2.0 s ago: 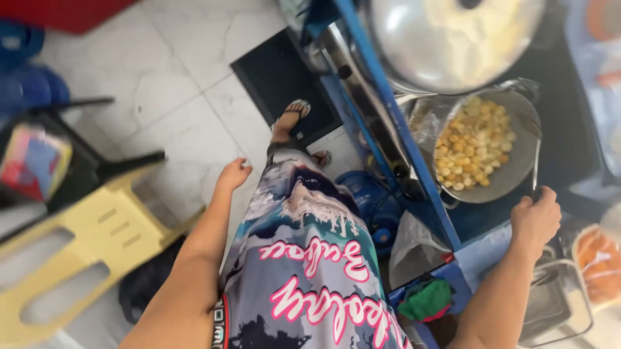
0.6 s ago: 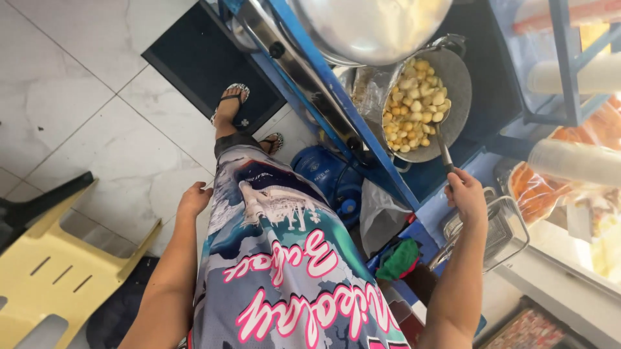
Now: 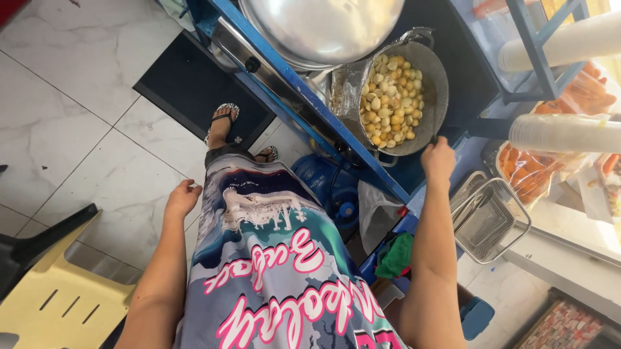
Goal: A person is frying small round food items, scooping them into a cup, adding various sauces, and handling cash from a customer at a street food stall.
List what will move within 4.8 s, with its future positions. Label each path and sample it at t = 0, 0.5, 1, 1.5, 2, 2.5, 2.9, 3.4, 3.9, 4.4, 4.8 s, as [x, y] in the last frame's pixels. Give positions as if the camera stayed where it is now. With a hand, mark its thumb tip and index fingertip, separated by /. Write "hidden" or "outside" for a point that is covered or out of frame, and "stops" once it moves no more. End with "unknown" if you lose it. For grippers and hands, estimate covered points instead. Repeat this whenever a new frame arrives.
metal ladle with black handle: [433, 131] [401, 127] [422, 126] [413, 153] [404, 149] [414, 135] [401, 146] [412, 140] [422, 115] [410, 146] [450, 123]
left hand: [200, 186]/[192, 181] [197, 205]/[187, 201] [187, 172]/[179, 167] [157, 138]/[150, 132] [174, 145]/[166, 139] [187, 147]/[177, 141] [186, 150]/[176, 144] [182, 161]/[172, 155] [178, 152]/[174, 159] [201, 179]/[198, 181] [191, 176]/[192, 176]
right hand: [432, 145]/[438, 140] [406, 139]/[404, 138] [428, 163]/[429, 157] [425, 188]/[426, 175] [400, 177]/[405, 167] [408, 163]/[413, 154] [398, 178]/[401, 167] [411, 172]/[415, 164] [430, 152]/[431, 139] [436, 174]/[431, 159] [465, 163]/[461, 147]

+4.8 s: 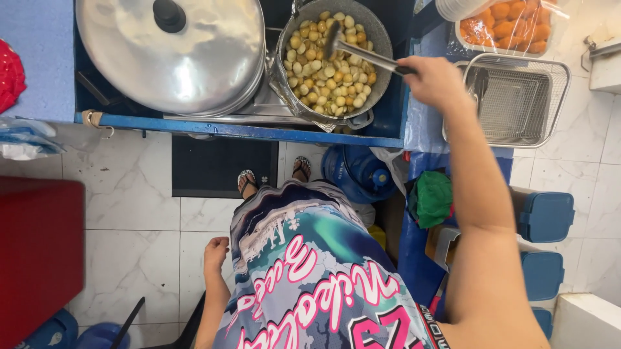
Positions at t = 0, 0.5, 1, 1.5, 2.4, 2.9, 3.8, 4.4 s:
metal ladle with black handle: [367, 55] [347, 98] [338, 43] [341, 92] [340, 75] [382, 67] [359, 84] [376, 108]
left hand: [226, 239]/[228, 238] [227, 238]/[227, 236] [225, 241]/[224, 238] [225, 243]/[226, 242] [222, 244]/[226, 243] [226, 234]/[226, 233] [217, 229]/[221, 230] [221, 227]/[221, 226]
right hand: [408, 78]/[396, 66] [385, 109]/[375, 101] [358, 74]/[353, 63] [373, 102]/[365, 96] [372, 95]/[366, 91] [383, 73]/[387, 61] [377, 105]/[377, 99] [405, 134]/[399, 122]

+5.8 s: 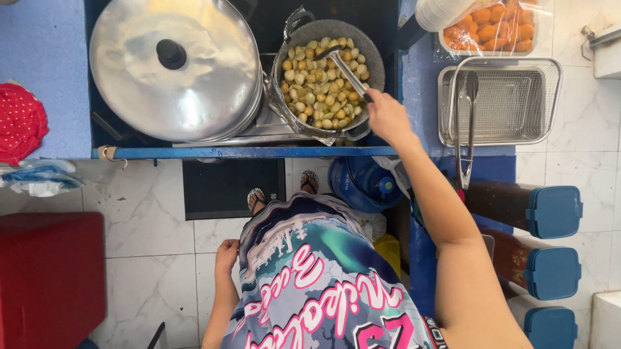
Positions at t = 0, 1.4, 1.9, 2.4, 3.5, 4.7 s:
metal ladle with black handle: [350, 76] [329, 67] [346, 68] [351, 86] [372, 93] [348, 124]
left hand: [237, 240]/[238, 240] [239, 258]/[242, 258] [240, 249]/[242, 250] [235, 245]/[238, 245] [220, 243]/[222, 244] [228, 249]/[231, 248]
right hand: [370, 104]/[367, 92] [355, 89]/[348, 80] [368, 88]/[367, 79] [367, 113]/[366, 107] [385, 118]/[389, 112] [374, 122]/[359, 121]

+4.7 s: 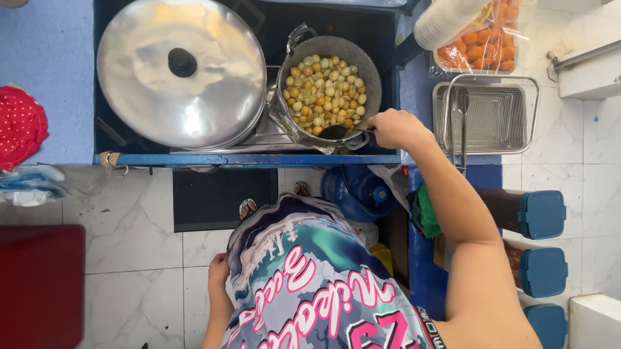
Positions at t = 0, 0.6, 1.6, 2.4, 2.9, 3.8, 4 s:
metal ladle with black handle: [357, 130] [338, 99] [373, 106] [368, 128] [372, 139] stops
left hand: [229, 258]/[232, 257] [227, 261]/[230, 261] [228, 257]/[230, 257] [231, 265]/[222, 257] [218, 281]/[204, 267] [204, 282]/[197, 284] [214, 286]/[210, 286]
right hand: [383, 129]/[367, 128] [366, 121]/[359, 110] [396, 135]/[388, 123] [384, 150]/[377, 135] [274, 221]/[266, 216] [166, 110]/[171, 72] [165, 76]/[159, 43]

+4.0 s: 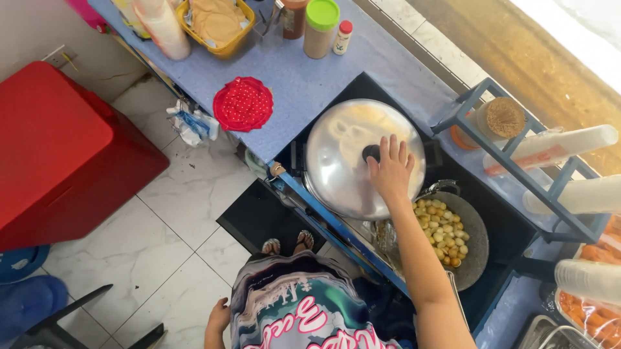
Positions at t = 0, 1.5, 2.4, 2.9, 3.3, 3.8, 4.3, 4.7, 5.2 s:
red polka-dot pot holder: [243, 104] [213, 85] [202, 78] stops
left hand: [234, 301]/[227, 297] [227, 100]/[224, 92] [221, 76]/[216, 64] stops
right hand: [371, 158]/[384, 138] [373, 162]/[381, 151] [369, 155]/[379, 149] stops

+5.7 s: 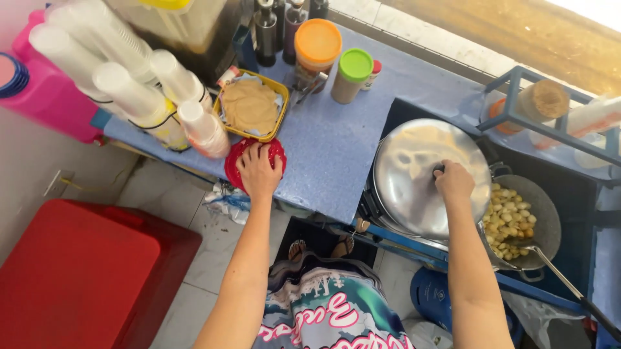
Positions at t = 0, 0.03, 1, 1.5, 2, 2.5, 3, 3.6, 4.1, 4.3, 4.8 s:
left hand: [275, 156]/[268, 147] [275, 156]/[268, 147] [279, 156]/[271, 147] [278, 154]/[272, 147] [277, 154]/[271, 146] [276, 155]/[270, 146] [276, 155]/[269, 147] [275, 156]/[270, 147] [279, 150]/[271, 144] [268, 159]/[262, 151] [166, 106]/[107, 101]
right hand: [437, 171]/[444, 162] [437, 171]/[443, 162] [440, 171]/[446, 162] [441, 171]/[443, 166] [439, 171]/[443, 162] [437, 172]/[442, 162] [437, 172]/[443, 162] [437, 172]/[443, 163] [437, 167]/[445, 163] [410, 151]/[422, 137] [146, 95]/[142, 73]

